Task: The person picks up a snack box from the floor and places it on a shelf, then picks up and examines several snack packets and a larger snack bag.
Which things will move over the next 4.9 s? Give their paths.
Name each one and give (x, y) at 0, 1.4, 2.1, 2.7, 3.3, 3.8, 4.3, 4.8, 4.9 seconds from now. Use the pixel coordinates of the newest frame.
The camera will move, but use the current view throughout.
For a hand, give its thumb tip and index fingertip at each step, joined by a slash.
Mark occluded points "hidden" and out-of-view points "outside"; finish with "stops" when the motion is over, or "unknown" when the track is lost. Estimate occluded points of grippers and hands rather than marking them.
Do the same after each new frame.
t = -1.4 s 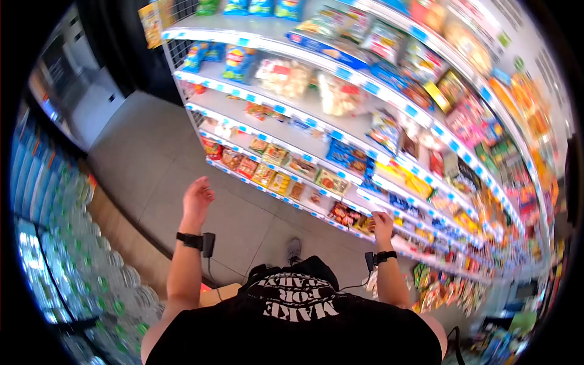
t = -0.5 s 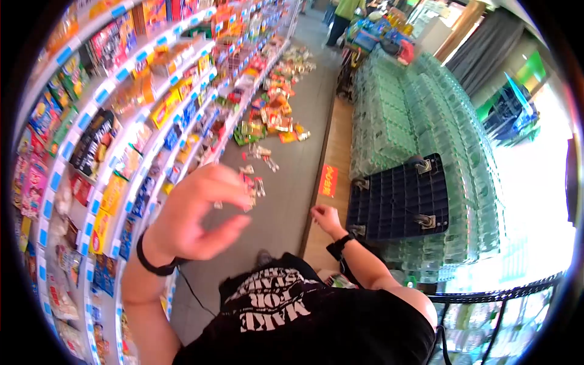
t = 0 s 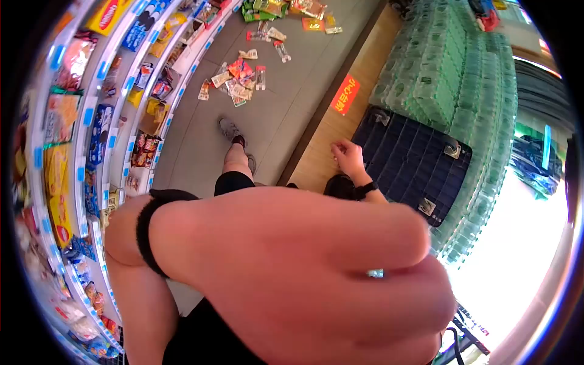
pink and orange snack box: (241, 69) (237, 60) (286, 13) (276, 173) (259, 237) (248, 221) (135, 169) (73, 162) (69, 157)
left hand: (394, 270)/(410, 289) (199, 108)/(192, 103) (291, 51)/(261, 40) (324, 237)/(289, 224) (311, 274)/(281, 269) (304, 273)/(264, 267) (198, 278)/(147, 254) (94, 224)/(68, 215) (85, 218)/(62, 211)
right hand: (334, 148)/(334, 148) (242, 69)/(248, 60) (326, 5)/(306, 3) (323, 171)/(301, 165) (313, 245)/(273, 234) (314, 238)/(279, 222) (183, 201)/(134, 164) (70, 159)/(43, 129) (71, 149)/(48, 120)

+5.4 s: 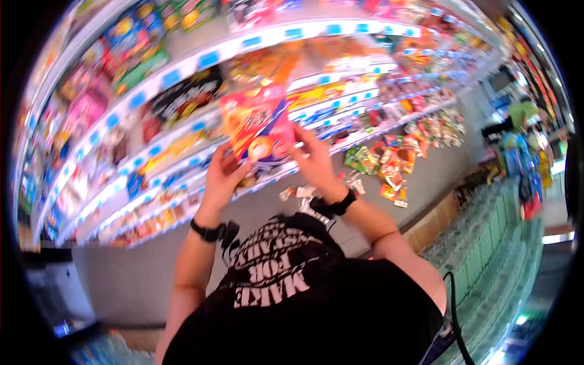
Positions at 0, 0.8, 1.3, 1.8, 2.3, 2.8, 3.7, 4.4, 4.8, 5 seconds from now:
pink and orange snack box: (258, 125) (330, 158) (378, 212) (445, 117) (435, 17) outside outside hidden hidden hidden
left hand: (249, 167)/(236, 145) (333, 198)/(315, 179) (374, 243)/(358, 231) (430, 194)/(419, 174) (418, 196)/(405, 189) (410, 219)/(396, 218) (410, 215)/(397, 213) (374, 218)/(368, 216) (353, 219)/(352, 218) (346, 236)/(344, 236)
right hand: (285, 148)/(289, 126) (337, 193)/(356, 141) (397, 232)/(399, 192) (454, 134)/(449, 115) (440, 28)/(441, 17) (409, 8)/(411, 2) (404, 10)/(401, 7) (398, 116)/(395, 116) (371, 196)/(373, 197) (354, 196)/(358, 197)

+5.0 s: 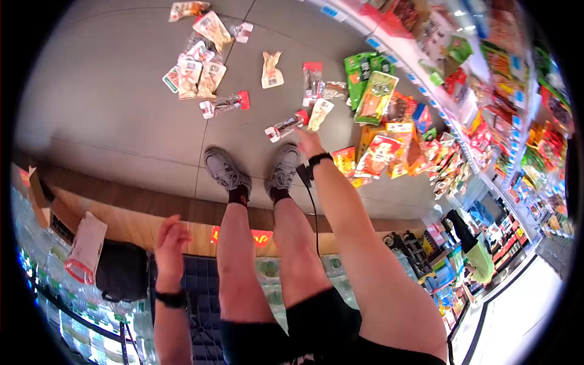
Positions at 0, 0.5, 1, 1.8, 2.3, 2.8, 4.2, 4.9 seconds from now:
clear snack packet with red ends: (287, 126) (266, 129) (206, 167) (207, 145) (195, 143) (193, 151) (273, 212) (253, 294)
clear snack packet with red ends: (312, 82) (312, 82) (312, 82) (231, 139) (218, 143) (196, 150) (274, 197) (250, 277)
clear snack packet with red ends: (224, 104) (224, 104) (224, 104) (224, 104) (224, 104) (223, 105) (318, 173) (244, 237)
left hand: (176, 228)/(178, 218) (178, 191)/(178, 181) (208, 179)/(208, 168) (203, 149)/(206, 143) (190, 144)/(195, 141) (199, 151)/(196, 145) (282, 219)/(278, 193) (254, 292)/(252, 267)
right hand: (294, 128)/(297, 136) (266, 125)/(267, 124) (279, 94)/(290, 92) (231, 128)/(235, 130) (217, 127)/(217, 130) (232, 92)/(234, 77) (341, 221)/(333, 215) (278, 302)/(291, 288)

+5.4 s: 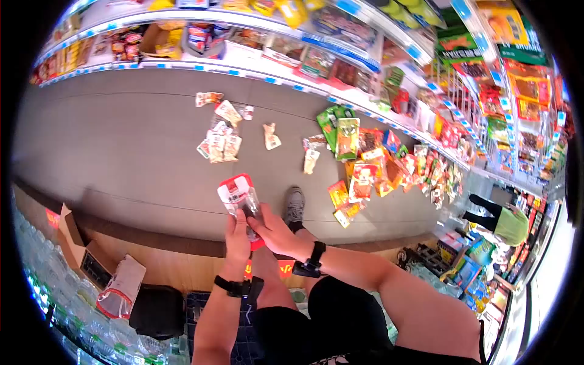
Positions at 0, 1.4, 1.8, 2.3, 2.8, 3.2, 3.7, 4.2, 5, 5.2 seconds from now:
clear snack packet with red ends: (242, 211) (69, 173) (50, 185) (28, 191) hidden hidden hidden hidden (428, 189) (402, 173)
clear snack packet with red ends: (242, 211) (69, 173) (50, 185) (28, 191) hidden hidden hidden hidden (428, 189) (402, 173)
clear snack packet with red ends: (242, 209) (57, 171) (41, 185) hidden hidden hidden hidden hidden (444, 189) (415, 172)
left hand: (238, 208)/(242, 201) (58, 159)/(65, 150) (45, 165)/(47, 162) unknown
right hand: (251, 218)/(255, 207) (70, 175)/(75, 172) (52, 181)/(55, 187) (30, 188)/(35, 187) unknown

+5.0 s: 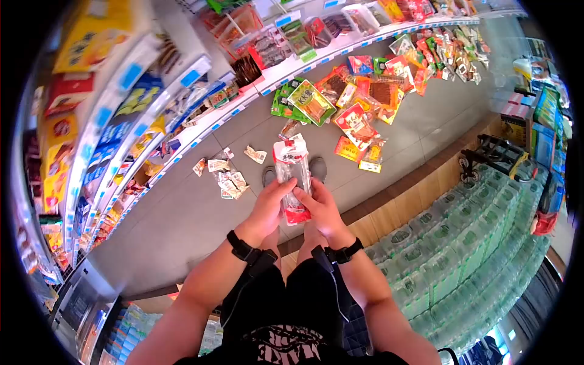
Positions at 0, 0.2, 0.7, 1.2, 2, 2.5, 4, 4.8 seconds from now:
clear snack packet with red ends: (293, 180) (298, 156) (321, 139) (307, 78) (271, 47) (271, 46) hidden hidden
clear snack packet with red ends: (293, 180) (298, 156) (321, 139) (307, 78) (271, 47) (271, 46) hidden hidden
clear snack packet with red ends: (293, 180) (298, 156) (321, 139) (307, 78) (271, 47) (271, 46) hidden hidden
white and orange chicken snack packet: (298, 145) (298, 145) (298, 145) (298, 145) (298, 145) (298, 145) (304, 130) (451, 117)
white and orange chicken snack packet: (255, 154) (255, 154) (255, 154) (255, 154) (255, 154) (255, 154) (259, 171) (176, 350)
left hand: (290, 180)/(300, 174) (299, 148)/(304, 145) (324, 131)/(328, 127) (277, 121)/(274, 114) (210, 164)/(210, 162) (211, 168)/(214, 164) (260, 174)/(258, 177) (179, 351)/(174, 345)
right hand: (300, 189)/(295, 180) (302, 163)/(298, 156) (328, 146)/(322, 142) (311, 83)/(310, 79) (270, 50)/(269, 53) (267, 51)/(270, 51) (305, 132)/(302, 129) (470, 140)/(454, 115)

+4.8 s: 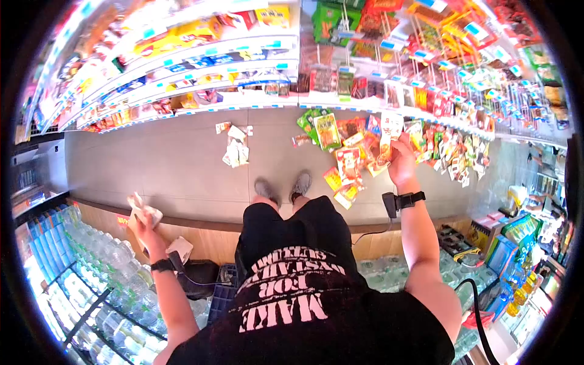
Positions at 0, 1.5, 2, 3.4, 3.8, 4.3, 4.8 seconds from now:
white and orange chicken snack packet: (391, 135) (240, 241) (208, 221) (213, 219) (214, 225) (215, 228) (213, 215)
white and orange chicken snack packet: (144, 212) (242, 232) (213, 209) (199, 207) (202, 210) (203, 211) (207, 207)
left hand: (146, 214)/(143, 210) (227, 248)/(243, 235) (201, 218)/(213, 209) (206, 227)/(210, 214) (207, 227)/(211, 215) (208, 230)/(213, 219) (204, 220)/(211, 209)
right hand: (394, 142)/(390, 131) (244, 249)/(245, 233) (214, 226)/(213, 224) (220, 228)/(221, 225) (219, 239)/(221, 230) (223, 241)/(223, 234) (219, 229)/(219, 222)

